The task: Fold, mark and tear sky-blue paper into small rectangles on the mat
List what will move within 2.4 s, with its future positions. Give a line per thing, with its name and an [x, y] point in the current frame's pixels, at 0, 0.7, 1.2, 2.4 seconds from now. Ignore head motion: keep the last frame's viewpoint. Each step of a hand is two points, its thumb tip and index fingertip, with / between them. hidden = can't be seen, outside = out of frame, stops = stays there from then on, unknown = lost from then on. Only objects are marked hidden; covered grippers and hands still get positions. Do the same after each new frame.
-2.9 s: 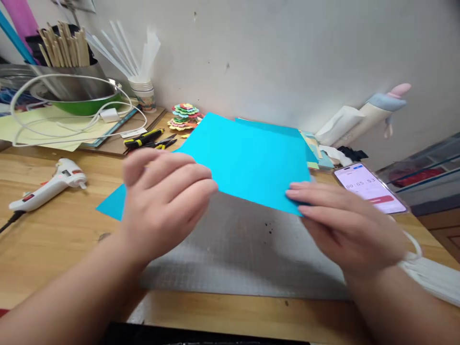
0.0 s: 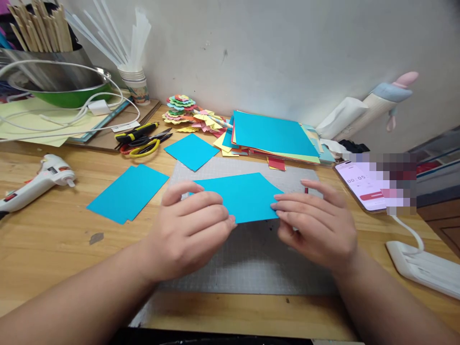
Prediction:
large sky-blue paper sheet: [241, 196] [253, 149] [252, 207] [239, 241]
left hand: [230, 220]/[227, 229] [181, 164]/[175, 171] [215, 193]/[209, 173] [206, 215]/[214, 199]
right hand: [279, 215]/[278, 224] [340, 173]/[320, 155] [285, 190]/[276, 190] [278, 201]/[275, 201]

